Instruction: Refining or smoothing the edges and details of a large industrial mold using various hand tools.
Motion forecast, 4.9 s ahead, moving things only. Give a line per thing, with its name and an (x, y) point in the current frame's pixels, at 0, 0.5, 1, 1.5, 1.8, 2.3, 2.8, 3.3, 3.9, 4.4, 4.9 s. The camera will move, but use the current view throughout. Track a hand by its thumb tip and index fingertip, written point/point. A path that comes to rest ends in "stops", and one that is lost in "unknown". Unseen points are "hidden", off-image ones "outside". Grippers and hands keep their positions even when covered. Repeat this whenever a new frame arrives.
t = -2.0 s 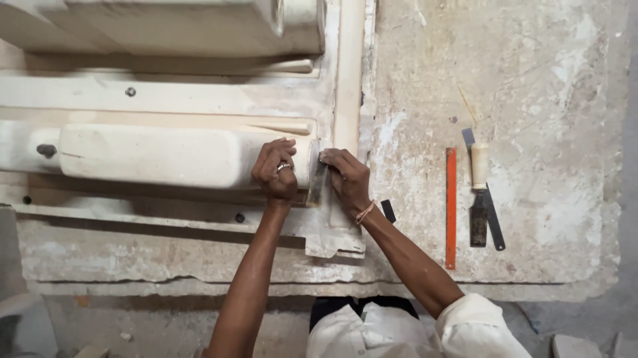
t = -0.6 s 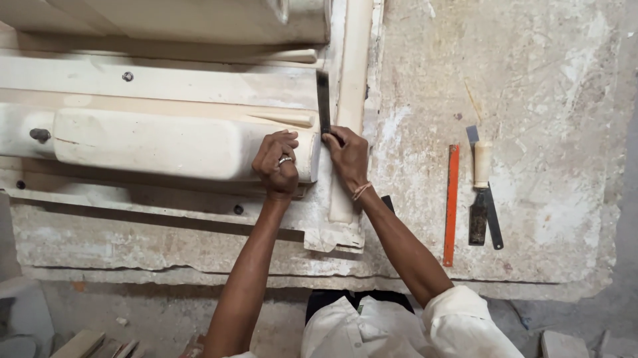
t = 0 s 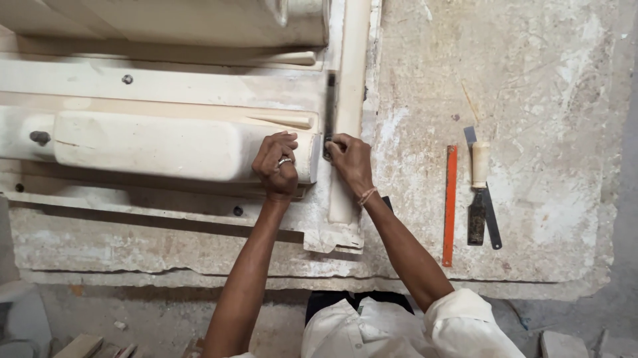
dark flat metal scraper blade: (330, 115) (323, 130) (324, 133) (326, 147) (326, 148) (326, 151) (330, 142) (329, 130) (328, 128) (324, 136) (325, 141)
right hand: (329, 143)/(329, 140) (324, 154)/(322, 159) (327, 151)/(326, 159) (323, 168)/(328, 177) (325, 171)/(328, 177) (322, 176)/(330, 183) (326, 167)/(327, 173) (324, 163)/(326, 169) (326, 156)/(330, 163) (324, 164)/(327, 169) (326, 170)/(328, 175)

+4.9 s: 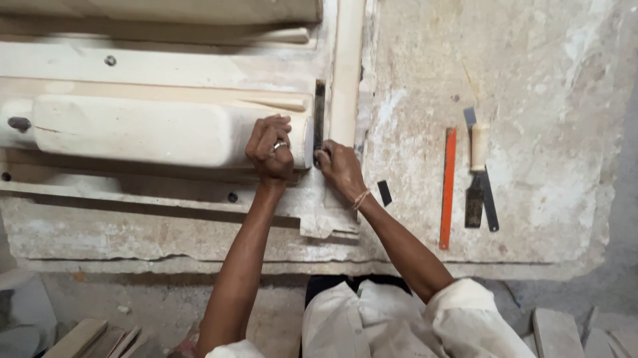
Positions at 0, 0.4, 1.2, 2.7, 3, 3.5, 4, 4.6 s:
dark flat metal scraper blade: (319, 123) (325, 113) (321, 100) (317, 95) (321, 112) (320, 101) (319, 101) (318, 107)
right hand: (320, 153)/(322, 159) (322, 141)/(325, 148) (319, 130)/(326, 140) (317, 130)/(318, 136) (318, 146)/(318, 153) (319, 125)/(321, 132) (320, 127)/(320, 134) (318, 136)/(322, 141)

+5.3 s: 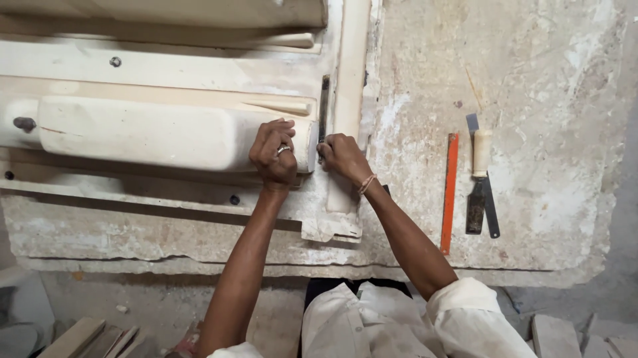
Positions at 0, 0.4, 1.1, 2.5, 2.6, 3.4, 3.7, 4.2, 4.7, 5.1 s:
dark flat metal scraper blade: (323, 119) (326, 128) (324, 129) (321, 129) (319, 140) (326, 98) (316, 124) (317, 106) stops
right hand: (320, 142)/(326, 154) (323, 156)/(329, 165) (322, 155)/(328, 164) (319, 156)/(326, 166) (316, 166)/(327, 177) (321, 131)/(329, 143) (315, 150)/(324, 163) (318, 140)/(323, 149) (318, 137)/(324, 143) (321, 131)/(324, 135)

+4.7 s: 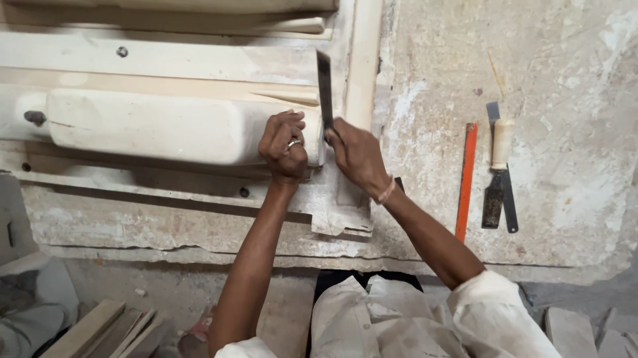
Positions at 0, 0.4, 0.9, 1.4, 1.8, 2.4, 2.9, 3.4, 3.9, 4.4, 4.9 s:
dark flat metal scraper blade: (326, 97) (324, 102) (336, 133) (326, 124) (327, 155) (327, 146) (329, 124) (328, 123) (329, 131) (326, 131) (329, 127)
right hand: (328, 132)/(335, 139) (332, 126)/(335, 130) (328, 142)/(333, 136) (337, 127)/(331, 117) (332, 152)/(330, 150) (333, 150)/(331, 144) (333, 145)/(333, 142) (329, 154)/(334, 149) stops

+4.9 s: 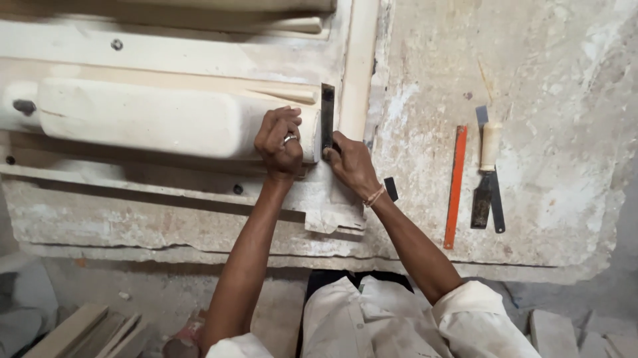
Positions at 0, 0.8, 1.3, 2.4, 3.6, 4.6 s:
dark flat metal scraper blade: (327, 121) (335, 98) (327, 103) (326, 98) (323, 87) (323, 150)
right hand: (325, 152)/(330, 144) (329, 133)/(332, 128) (326, 134)/(329, 138) (322, 136)/(321, 131) (324, 127)/(322, 128) (327, 142)/(323, 138)

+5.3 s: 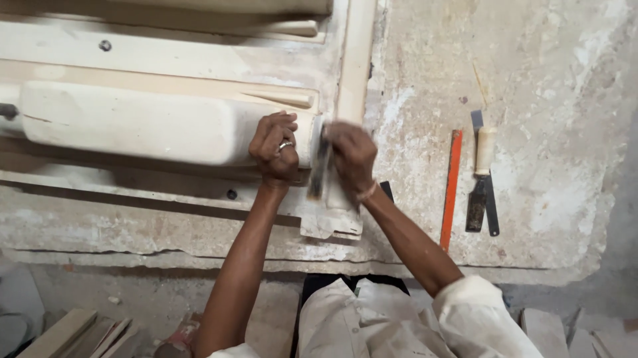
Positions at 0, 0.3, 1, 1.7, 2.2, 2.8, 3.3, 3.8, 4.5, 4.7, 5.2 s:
dark flat metal scraper blade: (320, 164) (317, 181) (324, 146) (324, 150) (313, 224) (328, 92) (329, 87) (326, 90) (330, 92) (321, 104) (322, 124)
right hand: (322, 140)/(322, 137) (324, 145)/(320, 143) (335, 126)/(327, 121) (336, 129)/(328, 126) (326, 186)/(320, 188) (327, 129)/(327, 123) (327, 126)/(325, 119) (326, 132)/(325, 125) (324, 138)/(321, 126) (324, 140)/(322, 130) (325, 146)/(322, 138)

